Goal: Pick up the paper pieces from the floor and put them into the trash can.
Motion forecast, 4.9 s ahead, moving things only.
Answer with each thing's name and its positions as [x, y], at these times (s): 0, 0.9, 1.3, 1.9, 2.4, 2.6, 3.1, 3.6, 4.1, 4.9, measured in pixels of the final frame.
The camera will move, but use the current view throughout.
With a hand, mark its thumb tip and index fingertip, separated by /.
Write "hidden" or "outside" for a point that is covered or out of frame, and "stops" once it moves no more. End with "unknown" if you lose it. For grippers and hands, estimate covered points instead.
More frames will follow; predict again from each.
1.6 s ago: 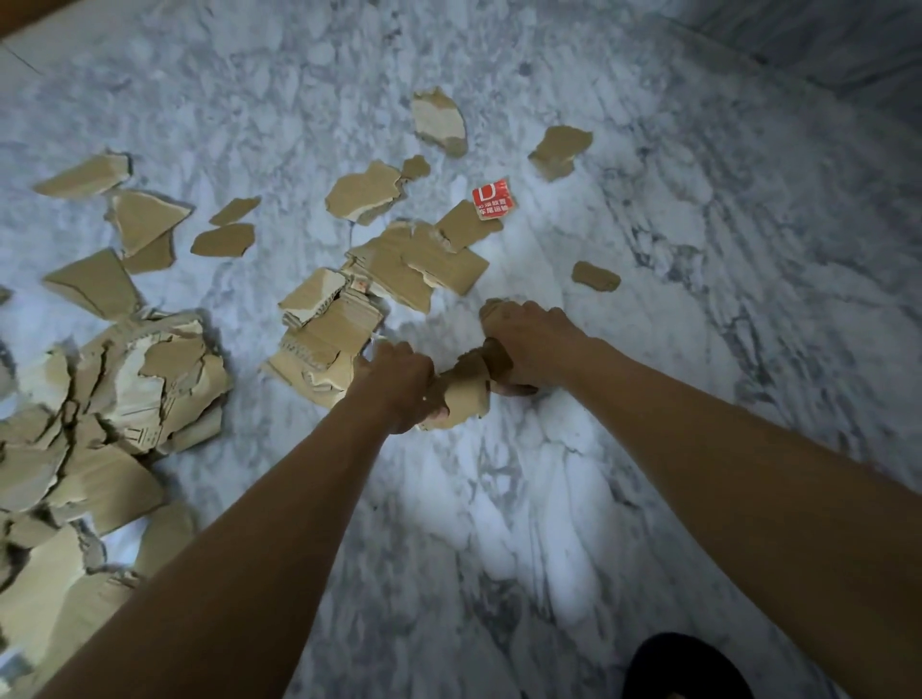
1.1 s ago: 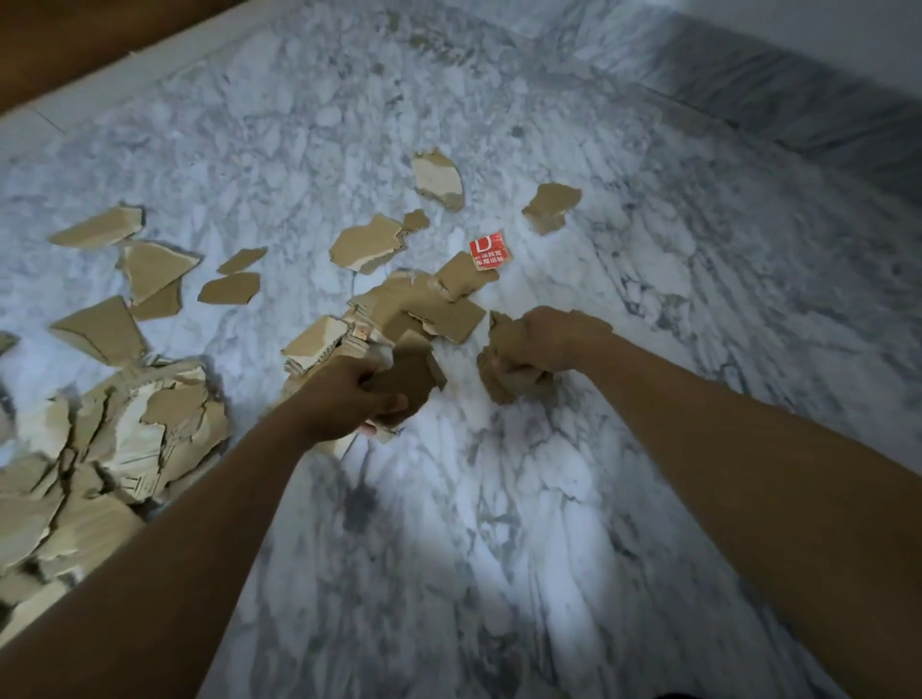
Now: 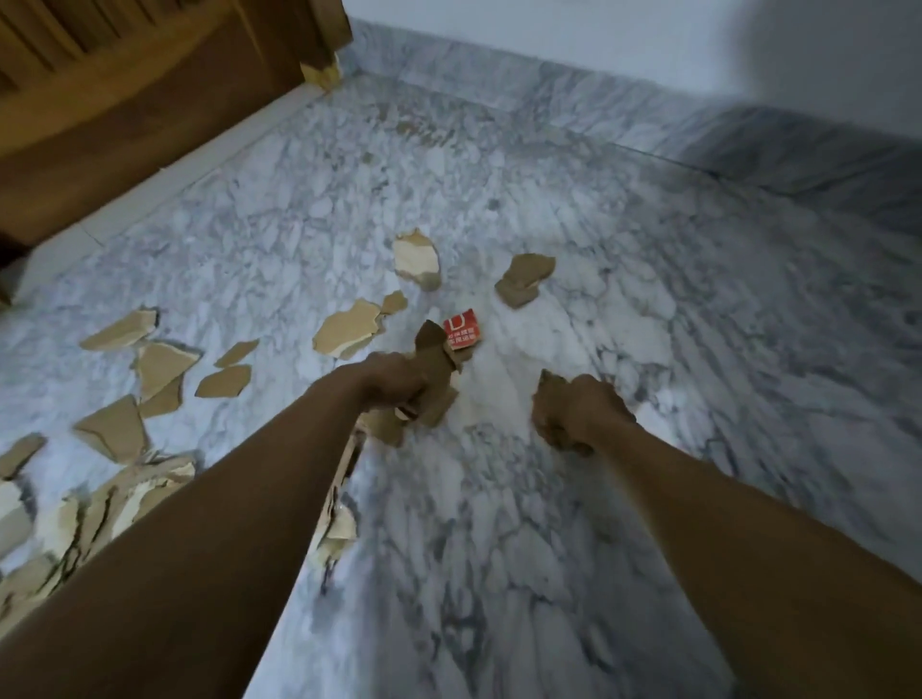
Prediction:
bunch of cardboard scraps with red label: [431, 368] [477, 342] [391, 287] [421, 263] [438, 247] [439, 242] [347, 301] [361, 333] [355, 320] [368, 318]
small bunch of brown cardboard scraps: [553, 408] [554, 406] [533, 352] [507, 283] [508, 283] [506, 285] [450, 265] [395, 307] [416, 296] [426, 308]
left hand: [430, 382]/[413, 388] [478, 348]/[459, 351] [388, 306]/[358, 295] [422, 279]/[411, 273] [451, 245]/[436, 252] [448, 242]/[434, 229] [337, 314]/[333, 311] [351, 340]/[346, 322] [349, 333]/[337, 320] [366, 325]/[359, 307]
right hand: [554, 406]/[571, 404] [553, 434]/[567, 425] unknown

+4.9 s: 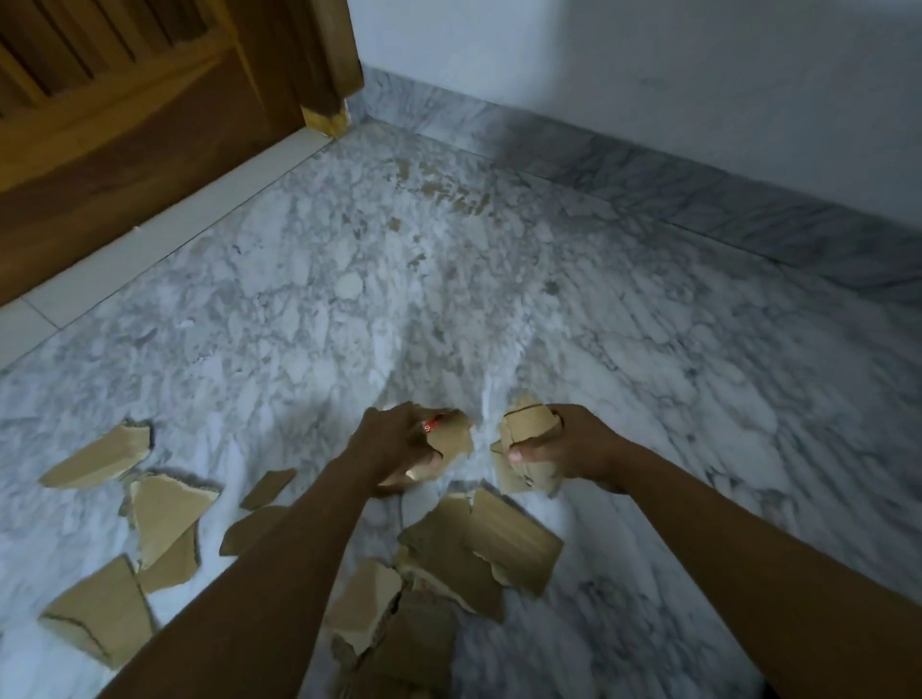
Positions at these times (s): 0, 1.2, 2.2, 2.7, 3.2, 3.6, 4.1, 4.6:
stack of brown cardboard pieces: [483, 545] [483, 545] [483, 545] [483, 545] [483, 545] [469, 540] [495, 528] [467, 525]

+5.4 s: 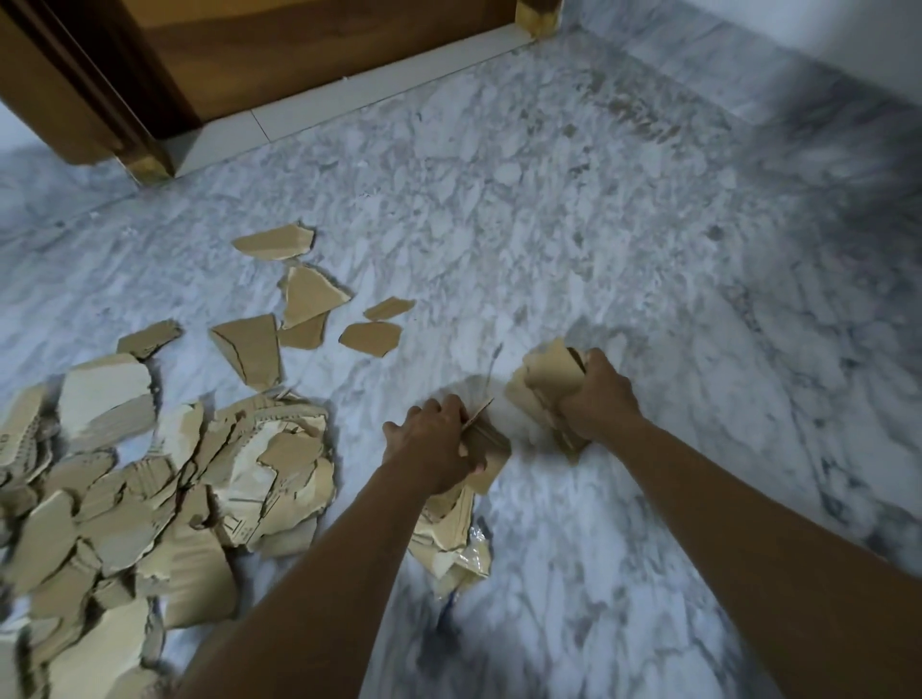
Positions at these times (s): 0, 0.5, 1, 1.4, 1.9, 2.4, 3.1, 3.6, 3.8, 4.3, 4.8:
stack of brown cardboard pieces: [550, 392] [553, 382] [529, 439] [509, 477] [562, 405] [531, 444] [475, 592] [454, 467] [483, 429] [495, 359] [428, 290]
bunch of jagged cardboard scraps: [461, 468] [453, 465] [436, 497] [433, 490] [430, 463] [447, 448] [320, 430] [284, 435] [277, 427] [278, 399] [170, 357]
left hand: [484, 461]/[460, 416] [438, 396]/[438, 373] [441, 511]/[416, 449] [439, 500]/[417, 458] [404, 488]/[384, 484] [458, 482]/[416, 425] [321, 460]/[312, 447] [290, 443]/[283, 446] [288, 454]/[276, 438] [286, 426]/[273, 414] [188, 387]/[177, 377]
right hand: [553, 397]/[579, 361] [546, 381]/[564, 353] [528, 447]/[526, 410] [508, 501]/[512, 441] [550, 426]/[564, 402] [532, 470]/[537, 447] [495, 626]/[471, 550] [448, 494]/[439, 469] [469, 461]/[467, 432] [471, 377]/[492, 342] [377, 293]/[384, 267]

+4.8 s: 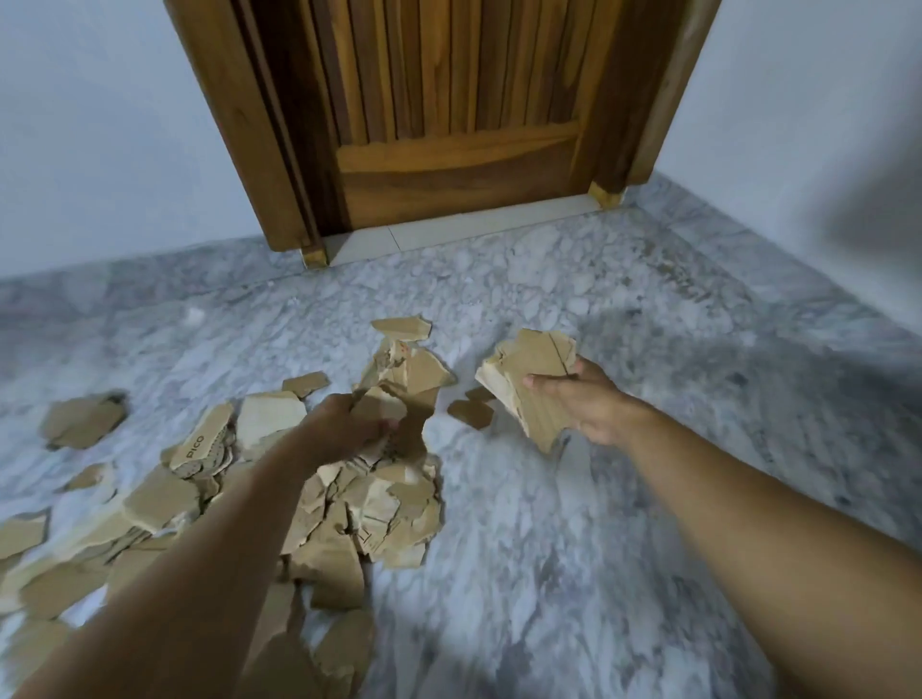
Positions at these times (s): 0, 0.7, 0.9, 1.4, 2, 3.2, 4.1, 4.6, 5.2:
stack of brown cardboard pieces: [530, 382] [512, 354] [491, 376] [468, 415] [465, 420] [404, 333] [435, 326] [346, 348] [216, 436]
bunch of jagged cardboard scraps: [392, 401] [372, 368] [392, 355] [401, 383] [425, 382] [374, 394] [381, 374] [280, 396] [150, 488]
left hand: [399, 422]/[380, 414] [386, 383]/[369, 374] [410, 348]/[389, 346] [414, 380]/[399, 374] [435, 383]/[412, 367] [374, 397]/[358, 394] [379, 382]/[361, 358] [292, 385]/[276, 374] [123, 478]/[121, 482]
right hand: [523, 383]/[527, 367] [512, 356]/[522, 332] [495, 372]/[497, 353] [469, 396]/[481, 367] [466, 411]/[475, 389] [391, 336]/[408, 308] [432, 335]/[442, 316] [331, 332]/[335, 348] [153, 443]/[160, 451]

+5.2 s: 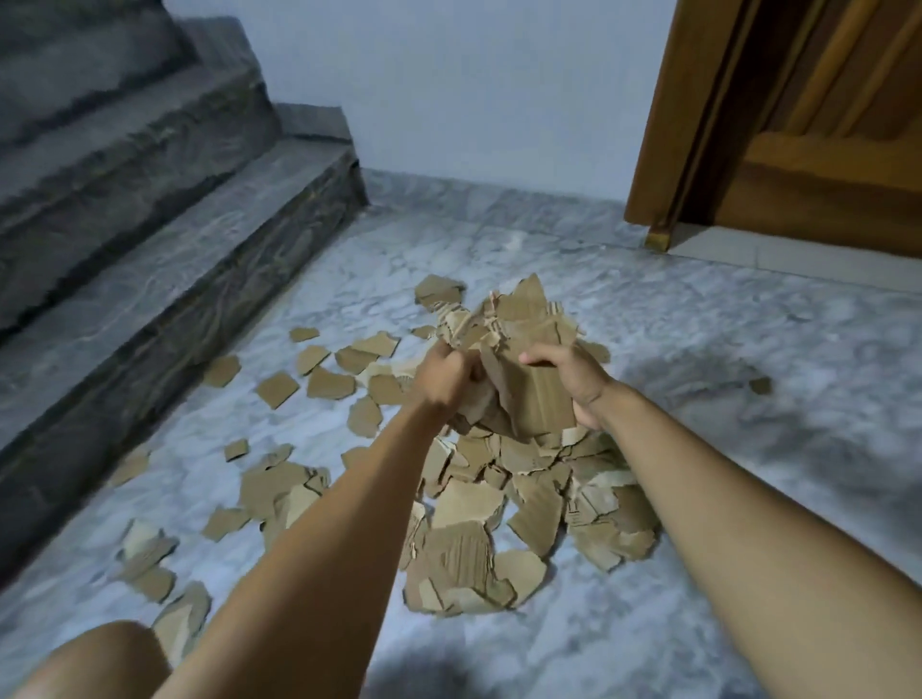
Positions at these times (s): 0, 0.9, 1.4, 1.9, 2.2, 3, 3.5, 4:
bunch of jagged cardboard scraps: [475, 375] outside hidden hidden hidden hidden hidden hidden

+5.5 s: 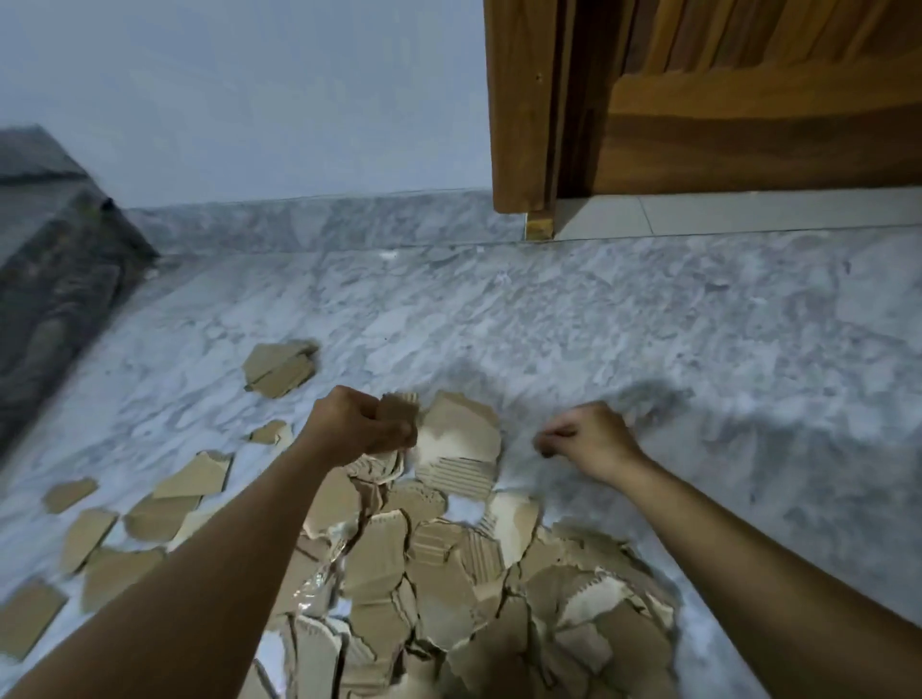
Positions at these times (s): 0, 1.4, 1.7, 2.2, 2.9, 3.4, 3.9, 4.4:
cardboard scraps with PICO print: [389, 429] [472, 474] [522, 515] [520, 496] [594, 603] [592, 610] [588, 588] [547, 480]
cardboard scraps with large pale piece: [458, 442] [599, 504] [606, 576] [597, 594] [773, 600] [814, 652] [790, 627] [776, 567]
left hand: [408, 430]/[389, 435] [469, 520]/[441, 504] [524, 556]/[500, 499] [525, 541]/[503, 514] outside/[584, 604] [580, 677]/[583, 572] [586, 652]/[574, 568] [568, 507]/[557, 500]
right hand: [539, 446]/[538, 447] [610, 546]/[642, 499] [621, 626]/[646, 569] [599, 647]/[621, 603] [759, 624]/[790, 606] [796, 677]/[822, 668] [773, 655]/[792, 637] [769, 592]/[760, 571]

